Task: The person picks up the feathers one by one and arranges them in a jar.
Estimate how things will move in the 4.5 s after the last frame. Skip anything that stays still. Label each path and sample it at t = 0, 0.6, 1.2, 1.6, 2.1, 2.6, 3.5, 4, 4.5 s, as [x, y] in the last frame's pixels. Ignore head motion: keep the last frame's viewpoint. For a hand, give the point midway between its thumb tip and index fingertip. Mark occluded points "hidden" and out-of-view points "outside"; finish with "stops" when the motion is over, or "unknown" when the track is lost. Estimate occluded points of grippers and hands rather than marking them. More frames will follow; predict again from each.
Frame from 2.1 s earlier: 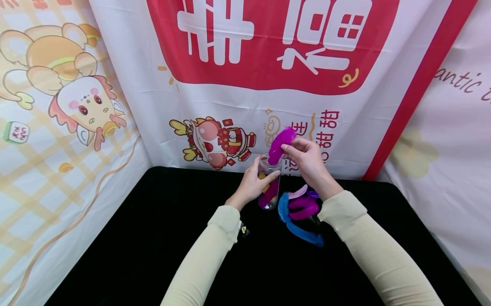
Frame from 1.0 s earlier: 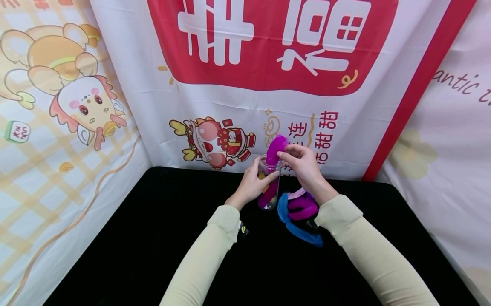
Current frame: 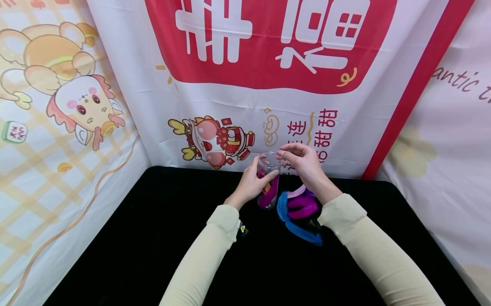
right hand: [276, 150] [279, 152] [282, 158] [288, 162] [294, 166] [298, 170] [306, 178] [309, 185] [311, 189]

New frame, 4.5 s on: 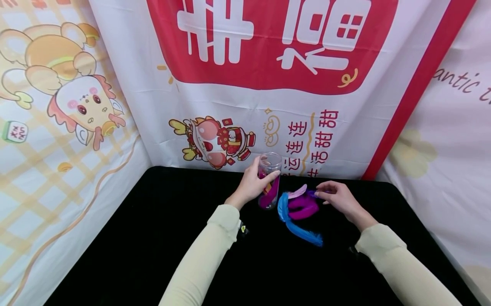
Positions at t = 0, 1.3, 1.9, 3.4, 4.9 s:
right hand: [312, 190] [314, 200] [316, 204] [306, 204] [302, 199]

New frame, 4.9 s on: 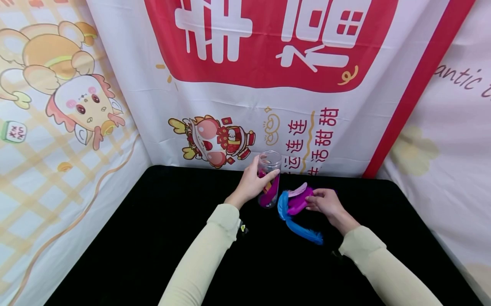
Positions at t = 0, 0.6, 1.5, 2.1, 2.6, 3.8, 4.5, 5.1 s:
magenta feather: [301, 203] [303, 197] [304, 190] [304, 185] [305, 180] [296, 164] [291, 157] [287, 152]
right hand: [302, 198] [302, 191] [302, 183] [302, 178] [303, 174] [295, 157] [290, 150] [284, 145]

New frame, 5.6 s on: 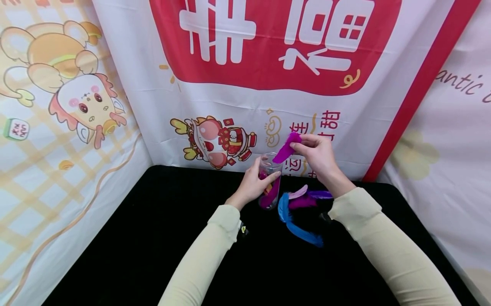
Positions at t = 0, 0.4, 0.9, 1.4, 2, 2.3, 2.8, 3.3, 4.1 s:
magenta feather: [287, 149] [283, 148] [277, 156] [274, 162] [276, 162] [275, 166] [277, 156] [273, 163] [273, 163]
right hand: [286, 141] [281, 142] [275, 149] [274, 151] [273, 152] [272, 155] [276, 144] [270, 150] [271, 150]

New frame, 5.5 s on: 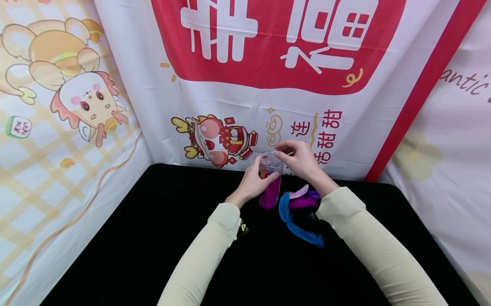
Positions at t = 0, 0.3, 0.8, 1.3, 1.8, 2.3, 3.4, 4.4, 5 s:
right hand: [271, 151] [273, 150] [285, 156] [296, 165] [302, 176] [308, 183] [312, 196] [305, 197] [299, 195]

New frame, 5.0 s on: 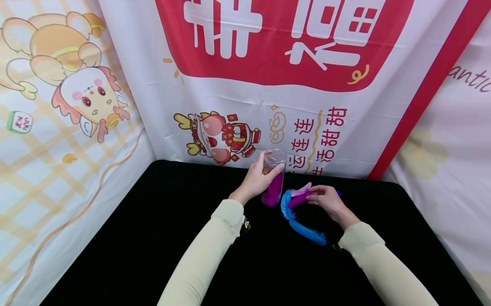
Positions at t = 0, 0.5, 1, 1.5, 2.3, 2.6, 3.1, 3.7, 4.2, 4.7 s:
fluffy magenta feather: [300, 199] [294, 200] [292, 199] [292, 196] [295, 184] [295, 179] [296, 167] [296, 151] [294, 141] [287, 141]
right hand: [303, 193] [297, 194] [297, 194] [297, 188] [298, 173] [299, 169] [299, 155] [300, 140] [298, 131] [291, 131]

